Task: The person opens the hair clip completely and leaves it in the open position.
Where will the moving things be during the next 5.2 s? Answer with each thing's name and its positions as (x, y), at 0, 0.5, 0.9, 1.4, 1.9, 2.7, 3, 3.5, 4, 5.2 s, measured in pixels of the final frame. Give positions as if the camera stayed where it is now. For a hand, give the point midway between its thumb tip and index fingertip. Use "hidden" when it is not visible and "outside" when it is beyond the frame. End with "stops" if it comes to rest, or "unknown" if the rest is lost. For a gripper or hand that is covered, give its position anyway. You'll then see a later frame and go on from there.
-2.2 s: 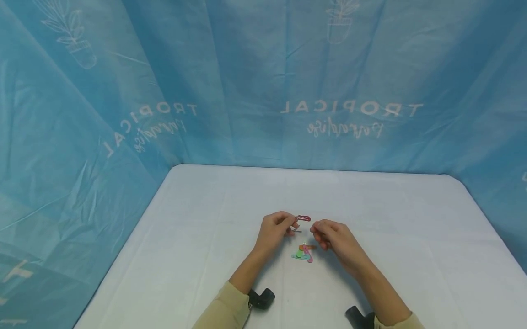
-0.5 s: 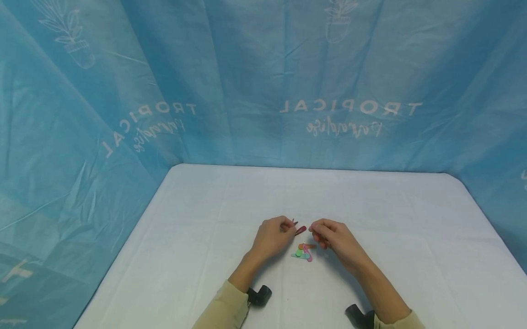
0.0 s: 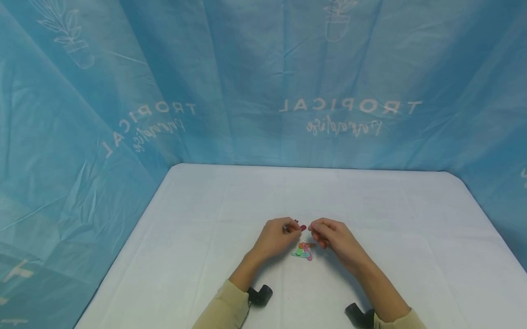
pink hair clip: (309, 254) (309, 254) (309, 254) (309, 254) (309, 254) (311, 253) (311, 253) (312, 249) (311, 242) (310, 228)
left hand: (301, 233) (305, 240) (305, 243) (306, 245) (307, 246) (305, 246) (306, 246) (306, 246) (305, 242) (304, 228)
right hand: (313, 228) (313, 228) (312, 229) (312, 229) (312, 229) (317, 225) (326, 220) (327, 219) (326, 220) (317, 229)

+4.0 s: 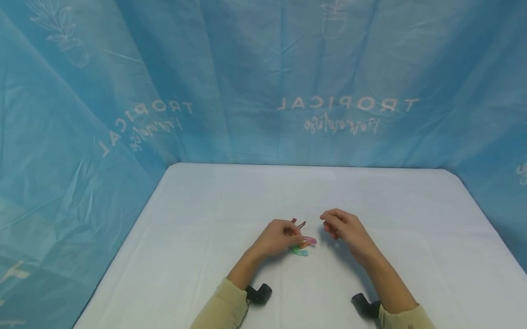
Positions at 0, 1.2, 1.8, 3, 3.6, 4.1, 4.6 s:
pink hair clip: (310, 240) (308, 226) (311, 220) (308, 222) stops
left hand: (304, 240) (302, 226) stops
right hand: (324, 218) (316, 227) (320, 221) (316, 225) stops

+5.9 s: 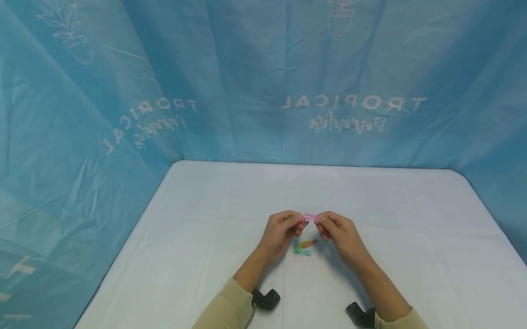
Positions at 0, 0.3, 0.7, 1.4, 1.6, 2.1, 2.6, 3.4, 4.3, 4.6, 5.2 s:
pink hair clip: (310, 217) (311, 216) (309, 217) (302, 213) (298, 213) (293, 218) (294, 221) (295, 227) stops
left hand: (304, 220) (303, 219) (303, 219) (295, 215) (292, 214) (290, 218) (289, 222) (288, 214) (293, 213) stops
right hand: (320, 222) (319, 222) (318, 222) (317, 223) (316, 225) (315, 227) (314, 235) (318, 237) (320, 239) stops

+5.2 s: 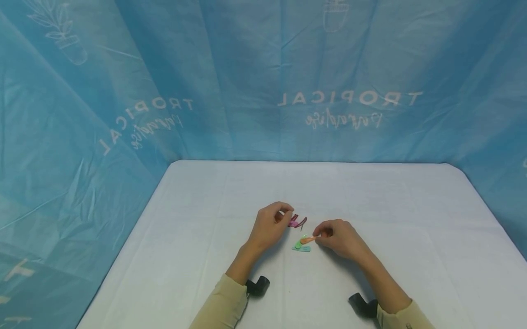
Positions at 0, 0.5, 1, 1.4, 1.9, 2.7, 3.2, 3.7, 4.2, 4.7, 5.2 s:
orange hair clip: (308, 239) (307, 240) (309, 240) (309, 238) (309, 235) (310, 229) (310, 227) (310, 226) stops
left hand: (293, 212) (294, 213) (294, 214) (294, 215) (294, 215) (298, 219) (301, 223) (303, 227) (302, 226) stops
right hand: (318, 239) (318, 239) (318, 239) (318, 238) (319, 235) (320, 230) (320, 228) (320, 228) (316, 229) (315, 227) (318, 225)

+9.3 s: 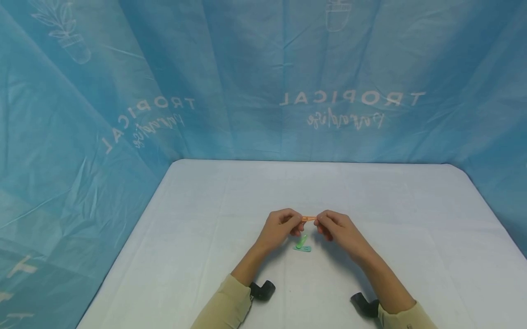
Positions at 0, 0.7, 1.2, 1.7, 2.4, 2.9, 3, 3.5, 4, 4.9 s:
orange hair clip: (309, 218) (307, 217) (308, 217) (307, 217) (307, 214) (305, 213) (304, 212) (301, 213) (300, 216) (297, 220)
left hand: (304, 220) (303, 218) (303, 217) (303, 219) (302, 217) (300, 215) (299, 214) (295, 217) stops

